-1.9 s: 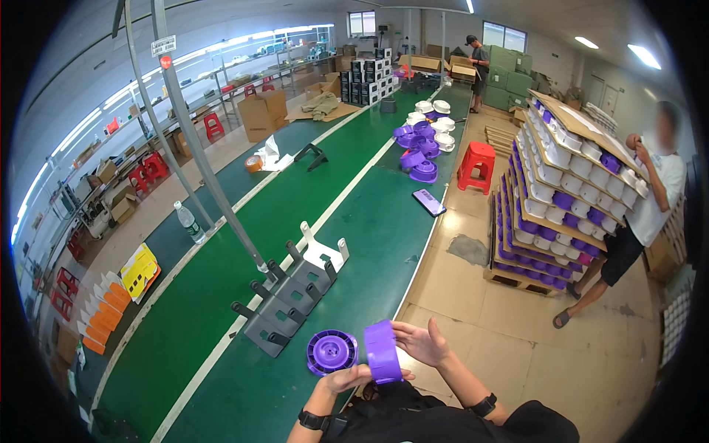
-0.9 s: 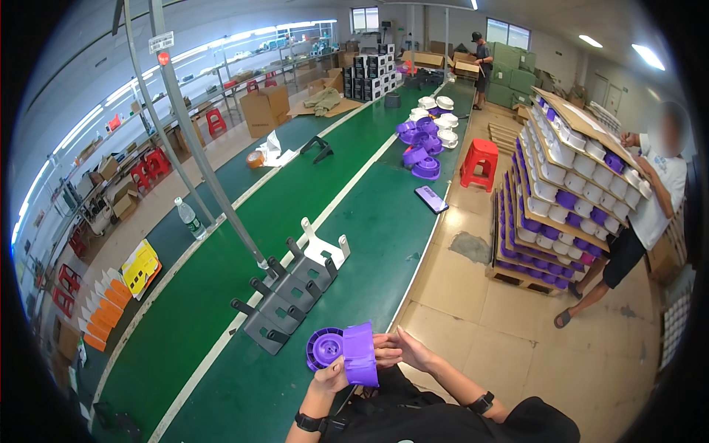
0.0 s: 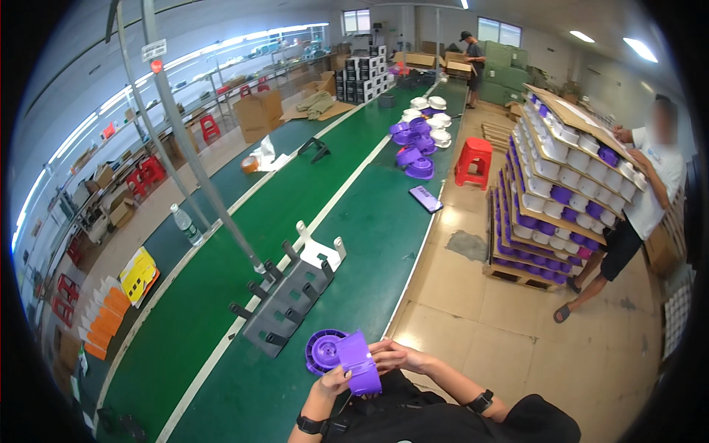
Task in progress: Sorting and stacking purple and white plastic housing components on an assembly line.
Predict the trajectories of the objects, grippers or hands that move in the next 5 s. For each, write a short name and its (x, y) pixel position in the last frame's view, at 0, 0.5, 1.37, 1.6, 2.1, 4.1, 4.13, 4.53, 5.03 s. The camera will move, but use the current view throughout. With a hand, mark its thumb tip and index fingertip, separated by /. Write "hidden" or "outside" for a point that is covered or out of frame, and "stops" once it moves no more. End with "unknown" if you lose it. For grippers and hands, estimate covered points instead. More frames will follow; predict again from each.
purple plastic ring housing: (359, 364) (363, 371) (375, 372) (380, 360) (396, 355) (387, 348) stops
left hand: (349, 377)/(386, 342) (355, 380)/(392, 349) (338, 364)/(373, 357) (338, 358)/(372, 354) (342, 362)/(381, 358) (345, 345)/(366, 340) (346, 346)/(366, 340) (351, 347)/(370, 341) (349, 346)/(370, 344)
right hand: (388, 334)/(366, 353) (383, 344)/(363, 358) (390, 365)/(395, 378) (406, 356)/(406, 366) (445, 337)/(452, 346) (427, 344)/(429, 352) (427, 344)/(429, 351) (429, 342)/(433, 348) (429, 339)/(435, 343)

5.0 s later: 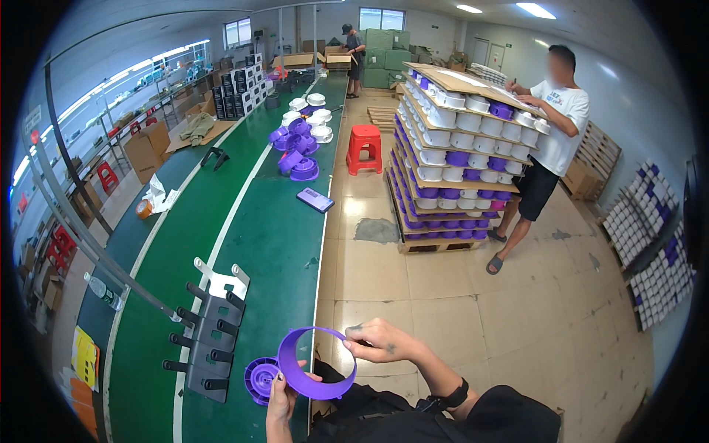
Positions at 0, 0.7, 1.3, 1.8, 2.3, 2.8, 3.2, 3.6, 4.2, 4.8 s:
purple plastic ring housing: (317, 363) (317, 362) (323, 364) (322, 367) (325, 369) (319, 370) (325, 368) (329, 366) (338, 375) (336, 375)
left hand: (279, 371)/(301, 362) (281, 376)/(299, 365) (309, 386)/(306, 362) (316, 391)/(308, 366) (316, 394)/(309, 367) (308, 390)/(303, 366) (309, 389)/(304, 366) (276, 385)/(297, 363) (303, 393)/(305, 367) (266, 383)/(300, 348)
right hand: (349, 345)/(358, 347) (348, 339)/(362, 342) (349, 338)/(362, 341) (342, 347)/(352, 336) (348, 351)/(333, 331) (343, 355)/(332, 333) (350, 349)/(340, 330) (360, 345)/(348, 331) (367, 342)/(378, 353) (362, 352)/(369, 354)

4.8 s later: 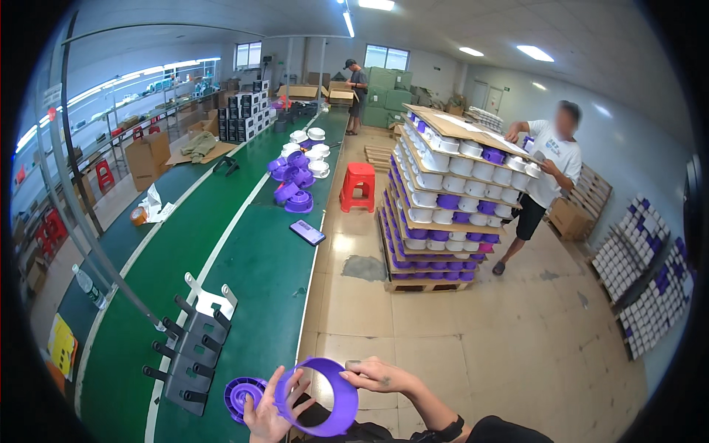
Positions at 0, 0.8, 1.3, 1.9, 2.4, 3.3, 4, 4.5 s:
purple plastic ring housing: (317, 396) (299, 397) (305, 392) (303, 396) (305, 393) (311, 388) (318, 386) (317, 390)
left hand: (248, 397)/(283, 369) (274, 411)/(272, 380) (279, 397)/(280, 379) (273, 396)/(278, 385) (272, 387)/(283, 390) (271, 405)/(283, 385) (301, 415)/(295, 389) (290, 413)/(279, 367)
right hand: (344, 376)/(351, 380) (331, 387)/(337, 385) (328, 391)/(321, 388) (323, 380)/(322, 386) (333, 381)/(312, 369) (332, 377)/(312, 355) (333, 361)/(330, 360) (329, 362)/(324, 366)

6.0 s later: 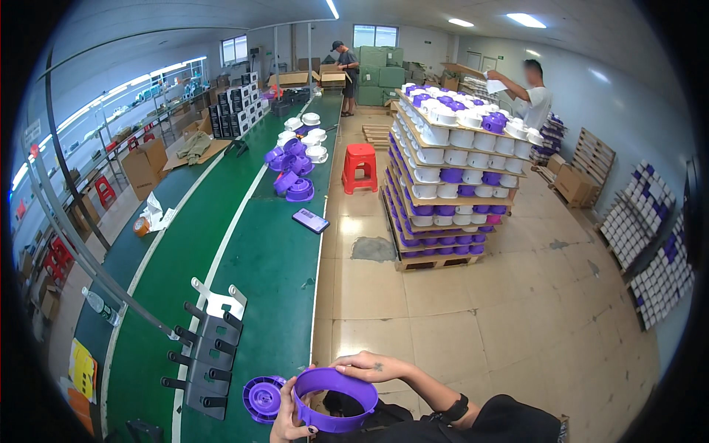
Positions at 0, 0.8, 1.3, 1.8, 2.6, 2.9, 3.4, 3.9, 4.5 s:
purple plastic ring housing: (335, 400) (335, 401) (335, 401) (337, 402) (318, 389) (315, 387) stops
left hand: (318, 431)/(292, 372) (316, 431)/(295, 378) (318, 433)/(294, 381) (322, 434)/(299, 387) (307, 417)/(280, 376) (304, 411)/(279, 374) (300, 406)/(276, 375) stops
right hand: (340, 368)/(328, 370) (338, 370)/(327, 371) (339, 371)/(329, 373) (341, 372)/(330, 373) (352, 386)/(328, 367) (346, 398)/(325, 370) stops

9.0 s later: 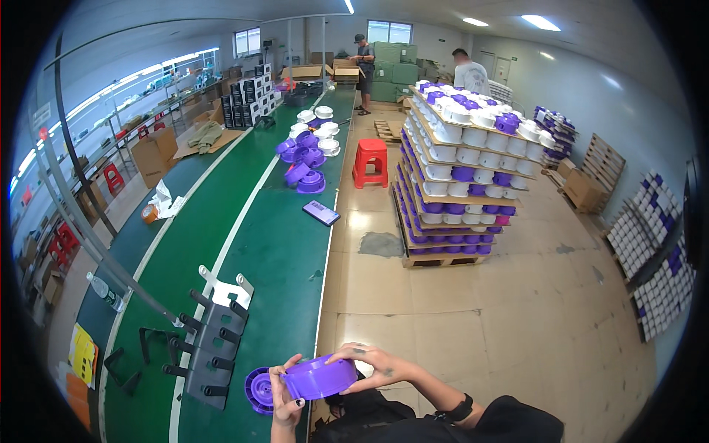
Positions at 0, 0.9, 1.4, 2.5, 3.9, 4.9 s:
purple plastic ring housing: (320, 377) (315, 363) (239, 422) (203, 426) stops
left hand: (304, 401)/(283, 370) (298, 387)/(287, 363) outside/(227, 437) outside outside/(202, 438) outside/(204, 439)
right hand: (348, 392)/(330, 362) (347, 360)/(329, 329) (255, 404)/(223, 383) (217, 412)/(187, 393) (218, 404)/(191, 388) (217, 404)/(191, 389)

